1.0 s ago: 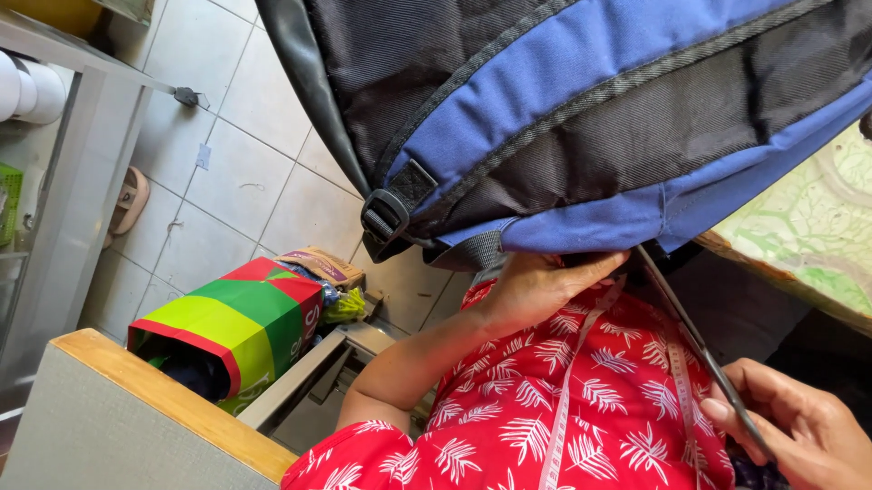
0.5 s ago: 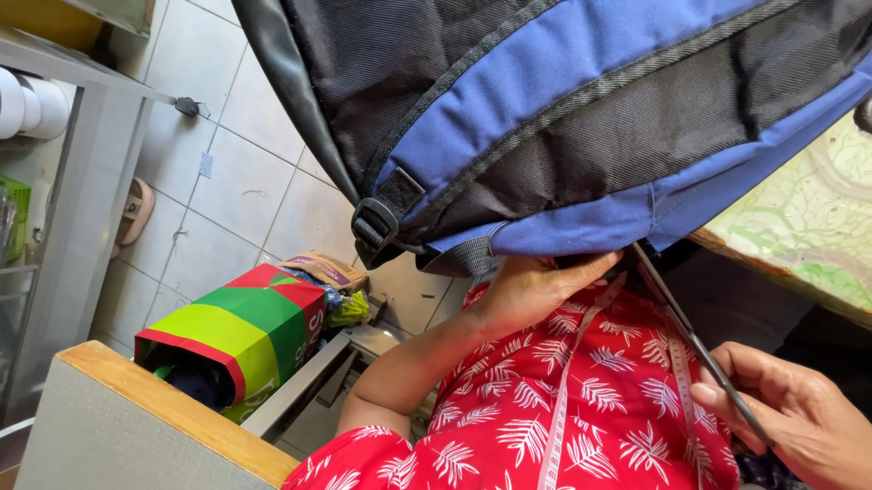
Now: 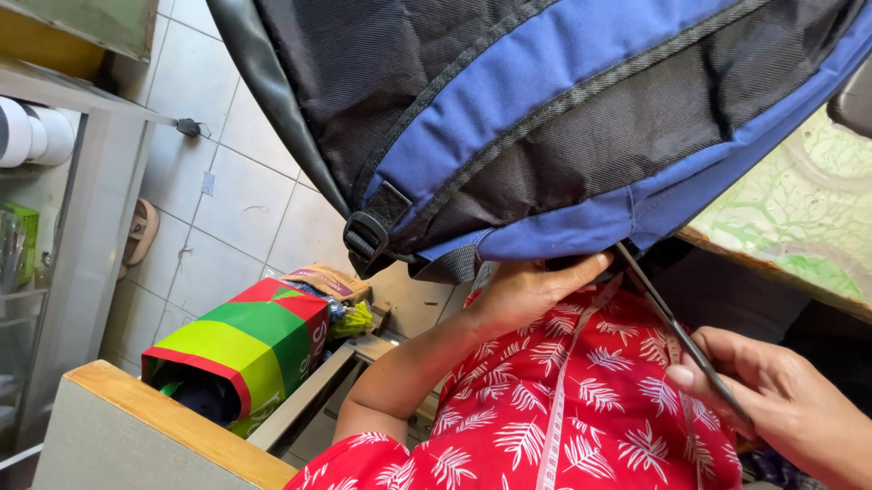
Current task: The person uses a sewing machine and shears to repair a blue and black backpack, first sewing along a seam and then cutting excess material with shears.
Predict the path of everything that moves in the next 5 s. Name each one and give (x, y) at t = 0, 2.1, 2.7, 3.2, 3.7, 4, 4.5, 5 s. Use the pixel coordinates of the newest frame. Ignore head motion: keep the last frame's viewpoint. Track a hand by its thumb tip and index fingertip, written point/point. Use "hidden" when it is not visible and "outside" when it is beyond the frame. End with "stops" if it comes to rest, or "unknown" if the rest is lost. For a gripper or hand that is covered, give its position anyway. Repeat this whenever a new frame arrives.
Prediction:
blue and black backpack: (531, 122) outside outside (783, 19) (725, 435) (702, 419) (680, 384) (661, 382)
large black-handled shears: (687, 343) outside outside outside hidden hidden hidden hidden
left hand: (603, 265)/(602, 227) outside outside unknown
right hand: (674, 373)/(683, 390) outside outside (809, 155)/(831, 146) outside outside outside (844, 318)/(833, 305)

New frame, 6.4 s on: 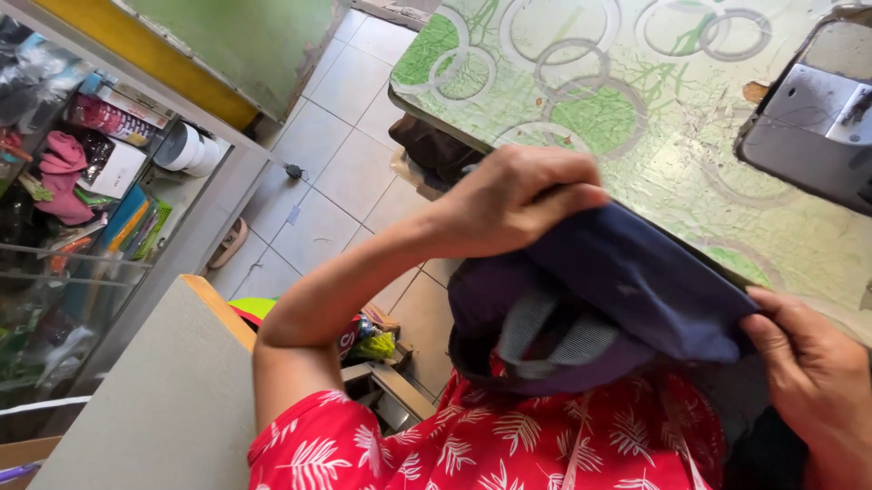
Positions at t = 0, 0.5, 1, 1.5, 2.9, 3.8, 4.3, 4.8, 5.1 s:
blue and black backpack: (599, 293) (623, 301) (612, 304) (601, 294) (606, 292) (615, 299) (612, 301) (625, 322) (661, 335)
left hand: (603, 198)/(587, 208) (566, 205)/(578, 207) (565, 218)/(549, 232) (565, 251)/(527, 251) (582, 279)/(560, 280) (517, 257)/(521, 259) (590, 241)/(587, 241) (537, 244)/(539, 228) (553, 306)/(560, 283)
right hand: (753, 321)/(750, 292) (754, 323)/(754, 306) (732, 292)/(723, 286) (684, 315)/(683, 280) (690, 351)/(688, 350) (733, 377)/(733, 365) (682, 334)/(682, 315) (772, 468)/(751, 466) (825, 372)/(819, 386)

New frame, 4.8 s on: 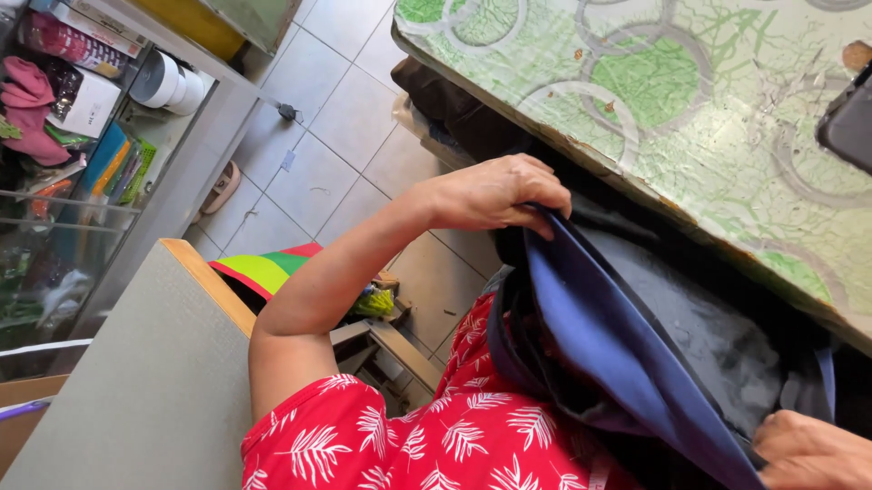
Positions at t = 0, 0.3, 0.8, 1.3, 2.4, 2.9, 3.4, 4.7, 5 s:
blue and black backpack: (647, 333) (679, 338) (675, 347) (688, 344) (641, 317) (663, 325) (661, 335) (662, 353) (677, 364)
left hand: (556, 241)/(559, 221) (575, 335)/(583, 303) (599, 296)/(631, 255) (596, 242)/(614, 222) (556, 222)/(547, 208) (598, 279)/(597, 266) (605, 270)/(606, 269) (623, 392)/(613, 400) (619, 403)/(613, 379)
right hand: outside/(761, 488) (842, 375)/(831, 388) (758, 387)/(779, 351) (840, 404)/(868, 369) (686, 309)/(676, 288) (700, 313)/(669, 296) (662, 296)/(660, 274) (710, 294)/(672, 279) (696, 357)/(695, 356)

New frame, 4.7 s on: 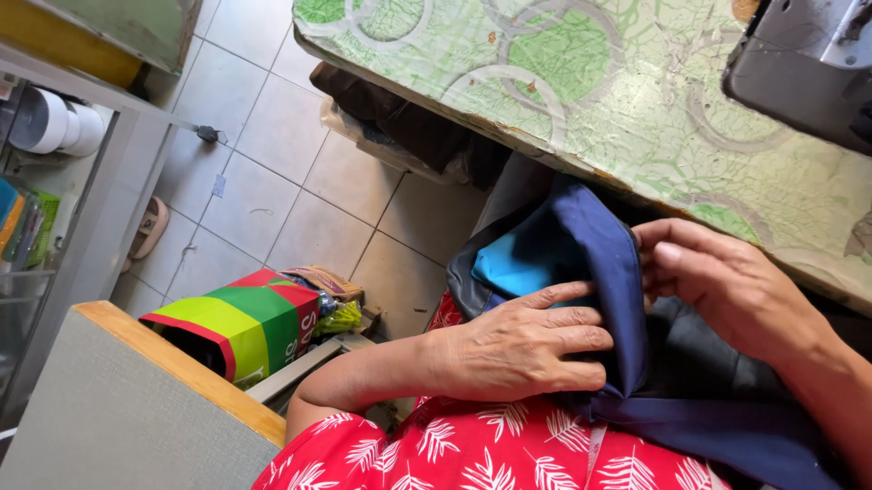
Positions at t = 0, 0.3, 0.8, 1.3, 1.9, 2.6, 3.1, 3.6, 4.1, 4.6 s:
blue and black backpack: (627, 320) (643, 328) (657, 342) (656, 349) (674, 342) (668, 336) (676, 330) (690, 346) (720, 358) (714, 351)
left hand: (598, 369)/(590, 378) (596, 380)/(586, 356) (674, 263)/(685, 249) (654, 259)/(660, 245) (677, 371)/(668, 361) (660, 390)/(645, 382) (654, 399)/(644, 393) (654, 437)/(651, 417) (684, 427)/(676, 418) (690, 418)/(676, 407)
right hand: (661, 253)/(623, 244) (658, 317)/(657, 315) (725, 396)/(697, 344) (729, 417)/(718, 409) (760, 432)/(741, 415) (736, 441)/(746, 426) (690, 416)/(706, 400) (703, 435)/(704, 426) (743, 437)/(739, 436) (774, 434)/(780, 439)

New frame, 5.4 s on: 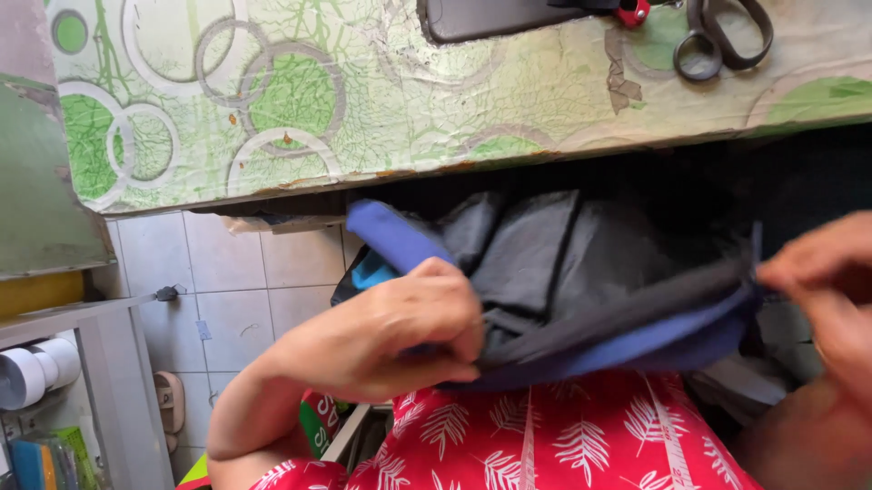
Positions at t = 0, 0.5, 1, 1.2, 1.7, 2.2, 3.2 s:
blue and black backpack: (552, 286) (541, 273) (546, 272) (541, 280) (546, 312) (497, 311) (517, 299)
left hand: (478, 369)/(456, 369) (590, 343)/(592, 271) (636, 341)/(599, 332) (608, 364)/(575, 352) (513, 437)/(472, 401) (736, 407)/(642, 405) (667, 440)/(645, 421)
right hand: (764, 267)/(799, 280) (648, 311)/(664, 311) (712, 263)/(740, 262) (739, 234)/(774, 227) (773, 252)/(805, 294) (705, 367)/(698, 312) (650, 163)/(638, 165)

